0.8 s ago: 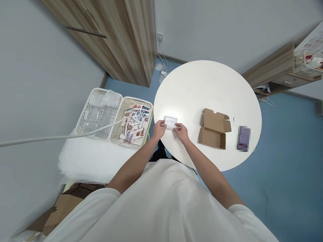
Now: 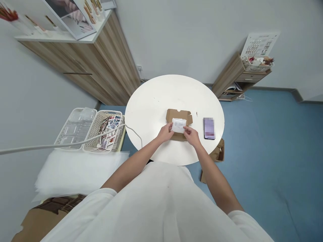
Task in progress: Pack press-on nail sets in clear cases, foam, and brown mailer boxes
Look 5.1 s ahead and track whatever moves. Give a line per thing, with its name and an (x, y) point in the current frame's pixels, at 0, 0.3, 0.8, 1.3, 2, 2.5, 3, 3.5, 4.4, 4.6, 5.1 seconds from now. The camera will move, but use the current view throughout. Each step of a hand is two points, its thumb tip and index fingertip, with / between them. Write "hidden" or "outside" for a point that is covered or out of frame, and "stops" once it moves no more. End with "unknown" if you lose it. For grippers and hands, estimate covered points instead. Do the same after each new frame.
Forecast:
brown cardboard mailer box: (179, 129) (179, 129) (179, 129) (179, 129) (177, 129) (177, 130) (178, 128) (178, 128) (177, 138) stops
white foam-wrapped nail case: (179, 126) (179, 130) (178, 133) (179, 133) (178, 135) (178, 135) (178, 135) (178, 135) hidden hidden hidden
left hand: (172, 132)/(174, 124) (172, 137)/(175, 130) (171, 142)/(175, 140) unknown
right hand: (184, 133)/(182, 128) (185, 139)/(181, 132) (183, 141)/(179, 141) (180, 138)/(180, 133) (187, 139)/(186, 134) (198, 123)/(192, 127) (196, 116)/(187, 120) (198, 120)/(188, 122) (187, 140)/(189, 136) (187, 140)/(188, 137) (184, 149)/(186, 140)

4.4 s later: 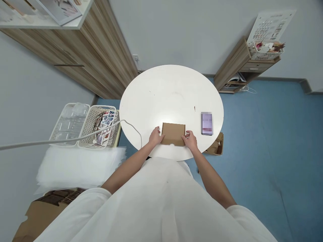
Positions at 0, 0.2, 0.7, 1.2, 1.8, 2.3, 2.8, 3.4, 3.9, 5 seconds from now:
left hand: (164, 134)/(159, 127) (164, 135)/(160, 127) (164, 144)/(164, 133) (167, 139)/(163, 126) (165, 129)/(162, 124) (165, 130)/(164, 124) (165, 131)/(165, 125) (164, 131)/(165, 124) (166, 132)/(165, 124) (163, 129)/(163, 130)
right hand: (183, 136)/(186, 132) (183, 136)/(185, 133) (180, 145)/(182, 136) (181, 138)/(184, 128) (182, 124)/(186, 132) (183, 127)/(182, 130) (185, 131)/(184, 127) stops

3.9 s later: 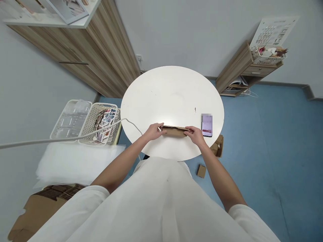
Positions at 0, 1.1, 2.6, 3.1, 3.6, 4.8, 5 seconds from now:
brown cardboard mailer box: (175, 132) (173, 133) (168, 142) (206, 152) (239, 157) hidden hidden
left hand: (166, 131)/(165, 124) (163, 129)/(163, 130) (161, 145)/(160, 136) (195, 155)/(195, 143) (234, 161)/(232, 149) (176, 150)/(175, 147) (168, 150)/(167, 147)
right hand: (184, 132)/(185, 129) (185, 131)/(183, 131) (173, 150)/(182, 142) (212, 163)/(217, 158) (241, 167)/(249, 167) (198, 132)/(204, 126) (194, 133)/(199, 127)

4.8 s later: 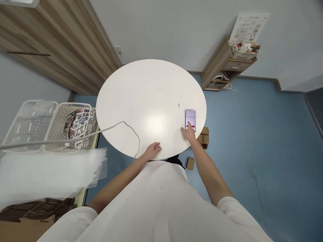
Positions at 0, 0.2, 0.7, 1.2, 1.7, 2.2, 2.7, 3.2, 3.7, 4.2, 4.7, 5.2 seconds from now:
card of dark press-on nails: hidden hidden hidden hidden hidden hidden (66, 131) (65, 130) (62, 151) (96, 154) (122, 142) (137, 134)
left hand: (161, 148)/(160, 144) (152, 148)/(152, 145) (139, 158)/(138, 154) (110, 167)/(109, 162) (68, 168)/(66, 162) (65, 147)/(65, 143) (77, 136)/(72, 130) (75, 136)/(71, 132) (61, 157)/(60, 151) (90, 157)/(90, 153) (118, 143)/(118, 140) (133, 136)/(134, 132)
right hand: (182, 127)/(188, 122) (177, 129)/(183, 122) (144, 146)/(142, 141) (118, 156)/(117, 154) (81, 160)/(80, 151) (68, 144)/(71, 138) (70, 132)/(66, 130) (72, 134)/(68, 131) (72, 159)/(74, 151) (106, 158)/(110, 149) (127, 149)/(128, 139) (141, 135)/(141, 134)

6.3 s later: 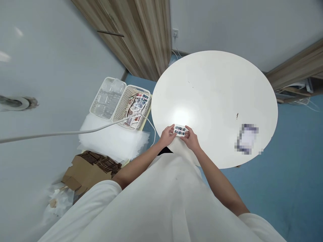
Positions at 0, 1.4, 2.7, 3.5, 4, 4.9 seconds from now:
card of dark press-on nails: (181, 131) (162, 113) stops
left hand: (176, 133)/(175, 124) (158, 126)/(160, 118) (160, 126)/(160, 118) (158, 152)/(155, 145) (144, 156)/(144, 148) (115, 150)/(116, 144)
right hand: (181, 137)/(185, 126) (160, 129)/(163, 122) (163, 129)/(165, 119) (166, 152)/(162, 140) (153, 156)/(148, 150) (123, 141)/(123, 136)

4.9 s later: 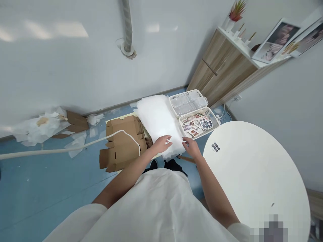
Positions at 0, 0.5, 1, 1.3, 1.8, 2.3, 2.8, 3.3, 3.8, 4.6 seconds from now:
clear plastic nail case: hidden (201, 101) (201, 101) (200, 101) (189, 124) (206, 162) (249, 208) (262, 221) (259, 214) (255, 214)
left hand: (172, 143)/(172, 138) (196, 116)/(193, 113) (201, 106)/(195, 104) (199, 107)/(195, 103) (186, 127)/(183, 123) (203, 157)/(204, 147) (237, 194)/(240, 184) (251, 210)/(250, 208) (250, 206)/(246, 198) (250, 206)/(246, 199)
right hand: (183, 143)/(182, 138) (204, 114)/(205, 111) (201, 108)/(204, 103) (198, 110)/(202, 104) (188, 137)/(192, 129) (217, 170)/(218, 163) (246, 217)/(250, 211) (267, 229)/(257, 218) (256, 220)/(252, 209) (258, 214)/(252, 207)

